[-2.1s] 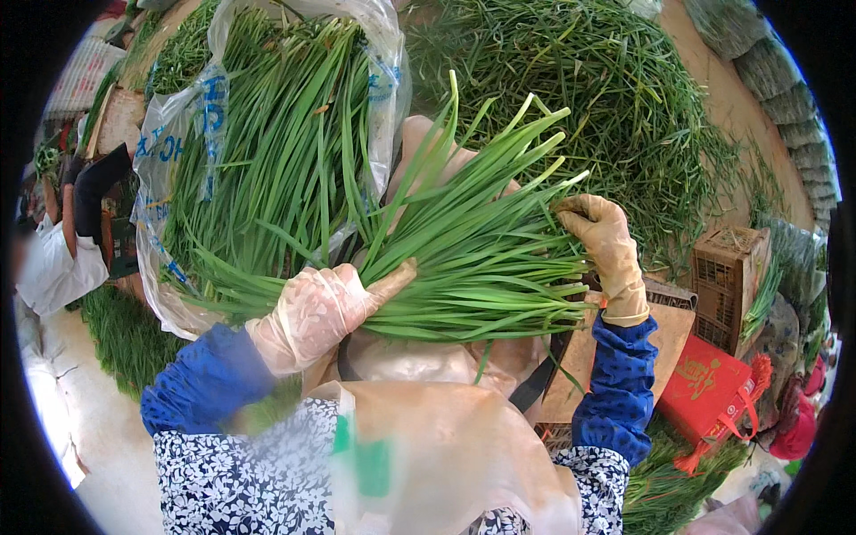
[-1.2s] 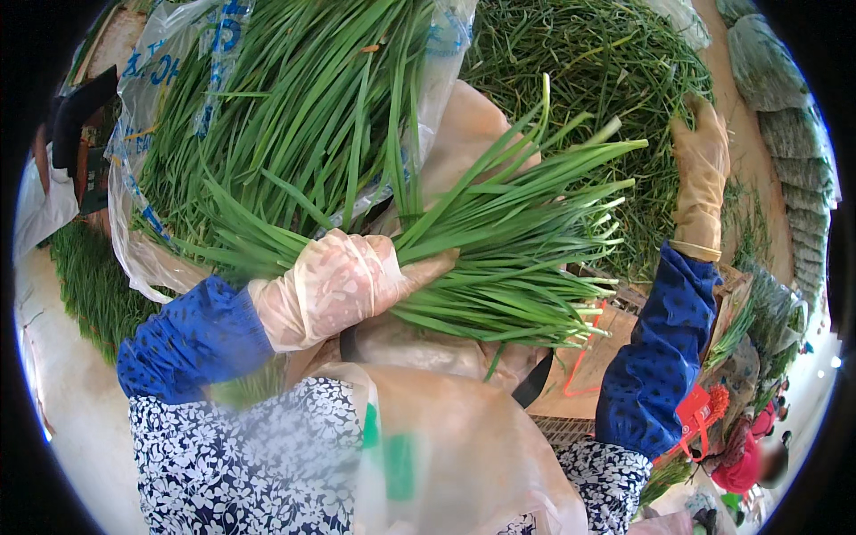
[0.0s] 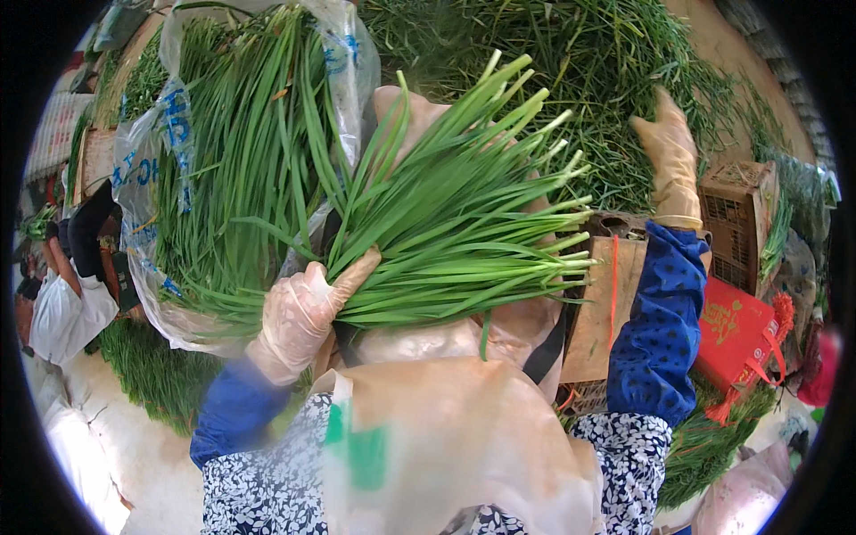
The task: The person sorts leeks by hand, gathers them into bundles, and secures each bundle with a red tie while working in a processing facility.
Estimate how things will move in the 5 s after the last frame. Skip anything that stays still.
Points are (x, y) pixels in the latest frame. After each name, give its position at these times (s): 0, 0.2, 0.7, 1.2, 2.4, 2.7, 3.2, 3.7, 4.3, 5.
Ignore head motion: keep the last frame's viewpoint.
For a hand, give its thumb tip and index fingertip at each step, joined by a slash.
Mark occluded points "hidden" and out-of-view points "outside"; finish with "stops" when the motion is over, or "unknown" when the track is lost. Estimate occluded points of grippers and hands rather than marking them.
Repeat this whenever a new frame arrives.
bunch of green leeks: (421, 227) (413, 227) (405, 229) (416, 227) (410, 213) (408, 221) (413, 220) (419, 223) (416, 227) (367, 245)
left hand: (317, 290)/(374, 252) (324, 303)/(367, 257) (324, 300)/(364, 254) (326, 301)/(353, 251) (326, 303)/(350, 245) (329, 302)/(347, 247) (331, 300)/(352, 245) (337, 301)/(353, 246) (337, 300)/(358, 245) (267, 276)/(329, 195)
right hand: (627, 109)/(638, 91) (585, 101)/(593, 78) (513, 158)/(501, 130) (574, 183)/(556, 175) (547, 193)/(553, 180) (663, 127)/(651, 119) (591, 174)/(567, 170) (581, 212)/(562, 193) (578, 222)/(565, 205) (544, 299)/(525, 297)

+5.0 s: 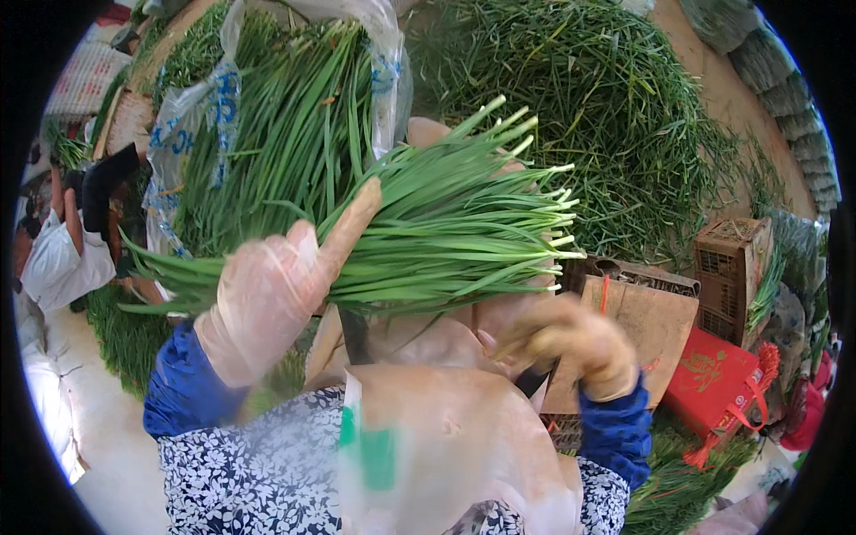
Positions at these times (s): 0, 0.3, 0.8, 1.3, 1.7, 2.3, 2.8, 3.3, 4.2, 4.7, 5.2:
bunch of green leeks: (395, 241) (397, 170) (644, 221) (677, 289) (637, 277) (508, 226) (518, 209) (510, 216) (515, 236) (508, 247) (513, 251)
left hand: (293, 252)/(373, 188) (388, 168)/(470, 102) (530, 347)/(584, 281) (549, 145)/(562, 86) (538, 130)/(555, 72) (466, 136)/(526, 83) (486, 125)/(533, 104) (495, 141)/(553, 116) (525, 146)/(537, 109) (523, 164)/(556, 117) (532, 165)/(553, 132)
right hand: (542, 317)/(523, 318) (613, 204)/(480, 131) (656, 240)/(613, 218) (678, 342)/(647, 252) (613, 319)/(608, 262) (519, 326)/(582, 207) (527, 278)/(580, 188) (630, 41)/(621, 15) (512, 258)/(577, 173) (543, 182)/(549, 164) (626, 81)/(646, 58)

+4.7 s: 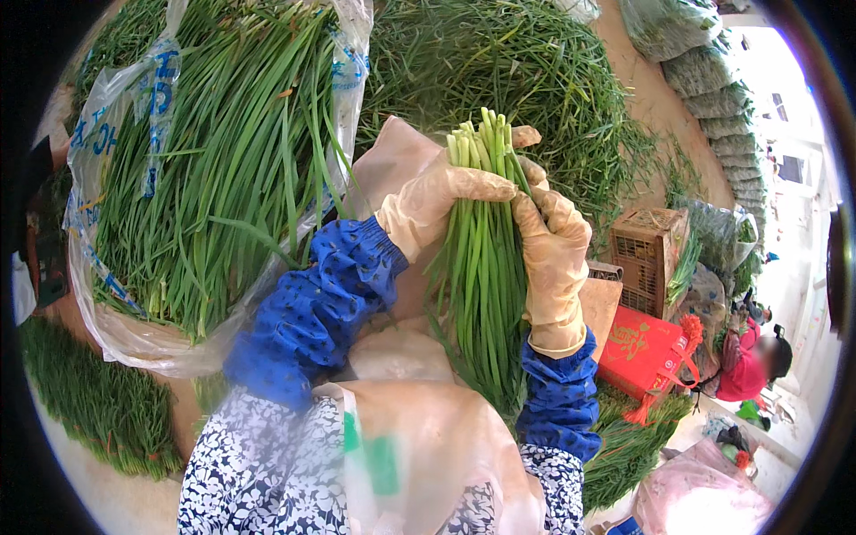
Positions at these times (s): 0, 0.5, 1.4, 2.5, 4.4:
bunch of green leeks: (484, 261) (482, 263) (552, 86) (630, 192) (551, 347)
red plastic tie: (548, 308) (548, 308) (548, 308) (548, 308) (509, 272)
left hand: (515, 190)/(535, 141) (513, 187)/(527, 153) (468, 0)/outside (661, 67)/(671, 33) (522, 315)/(543, 307)
right hand: (516, 200)/(518, 181) (599, 114)/(618, 93) (699, 157)/(705, 131) (710, 227)/(704, 203) (565, 344)/(596, 338)

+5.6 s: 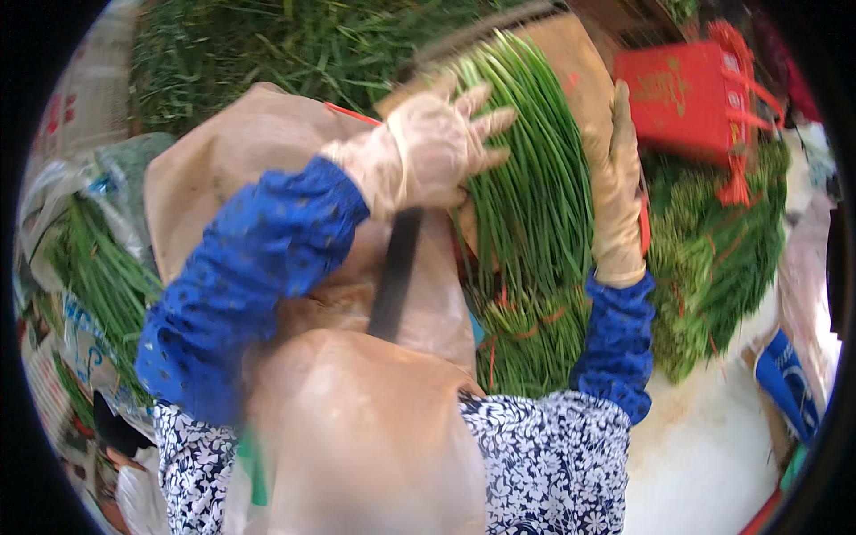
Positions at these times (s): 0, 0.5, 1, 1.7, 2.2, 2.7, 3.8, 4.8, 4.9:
bunch of green leeks: (528, 167) (459, 193) (430, 155) stops
bunch of green leeks: hidden hidden (141, 224) (80, 274) (51, 310) hidden (215, 54) (308, 44) (296, 59)
left hand: (445, 191)/(498, 146) (118, 359)/(88, 333) (115, 212)/(88, 225) (98, 274)/(55, 270) (73, 340)/(33, 278) unknown
right hand: (569, 121)/(606, 78) (451, 93)/(489, 29) (103, 275)/(70, 265) (50, 282)/(62, 229) unknown

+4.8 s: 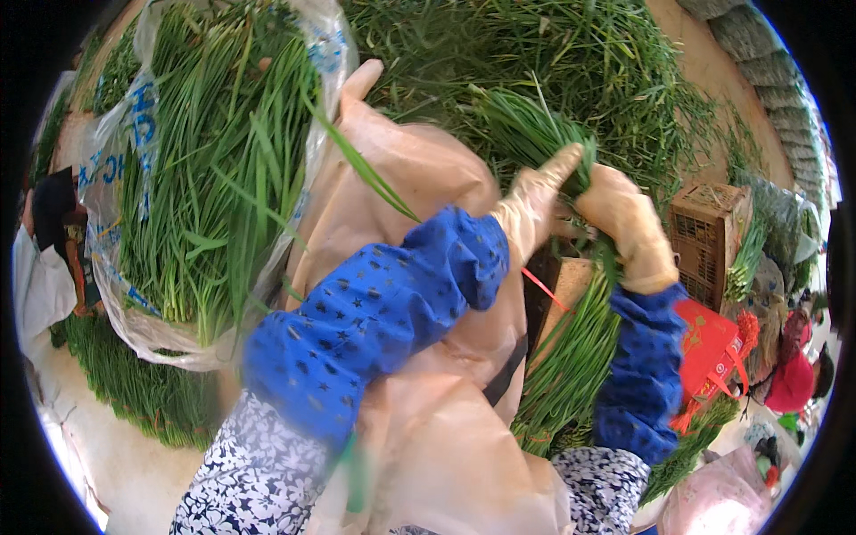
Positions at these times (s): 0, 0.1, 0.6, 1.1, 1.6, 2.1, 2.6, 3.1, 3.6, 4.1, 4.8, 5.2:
bunch of green leeks: (578, 181) (563, 180) (539, 143) (576, 84) (453, 168) (374, 233) (387, 246) (395, 283) (369, 204) (360, 206) (345, 203) (337, 194)
left hand: (561, 137)/(571, 159) (562, 150)/(589, 183) (569, 139)/(588, 171) (669, 68)/(658, 78) (355, 355)/(366, 324) (311, 352)/(323, 321) (323, 353)/(343, 310) (315, 380)/(328, 336) (289, 352)/(305, 320) (283, 348)/(314, 331) (270, 340)/(299, 329) (266, 340)/(294, 332)
right hand: (557, 190)/(568, 182) (572, 201)/(580, 190) (549, 194)/(555, 163) (475, 227)/(478, 194) (647, 160)/(568, 79) (629, 114)/(601, 101) (453, 118)/(448, 120) (486, 93)/(475, 16) (545, 21)/(553, 26) (537, 121)/(524, 115) (533, 159)/(549, 110) (553, 147)/(561, 111)

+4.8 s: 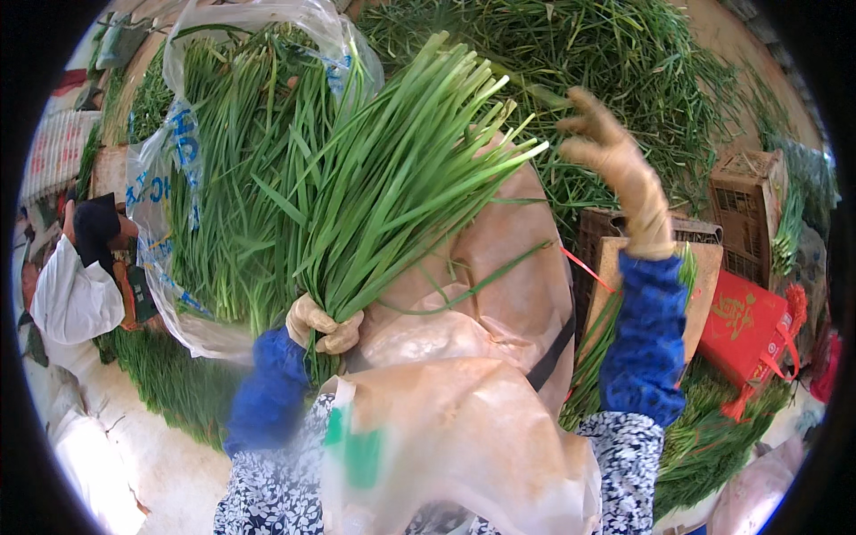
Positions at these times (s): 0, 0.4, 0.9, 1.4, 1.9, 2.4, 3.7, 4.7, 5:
bunch of green leeks: (395, 194) (386, 184) (383, 193) (409, 200) (403, 199) (408, 203) (425, 218) (429, 226) (419, 232)
left hand: (323, 323)/(352, 314) (318, 323)/(346, 315) (335, 319)/(372, 303) (342, 331)/(381, 317) (344, 332)/(386, 310) (343, 331)/(380, 319) (369, 351)/(395, 323) (386, 359)/(408, 295) (380, 351)/(416, 301)
right hand: (573, 143)/(583, 94) (586, 125)/(588, 89) (457, 128)/(462, 105) (624, 92)/(638, 90) (550, 113)/(543, 111) (512, 133)/(506, 127) (573, 122)/(565, 107) (595, 162)/(625, 109) (524, 259)/(513, 215)

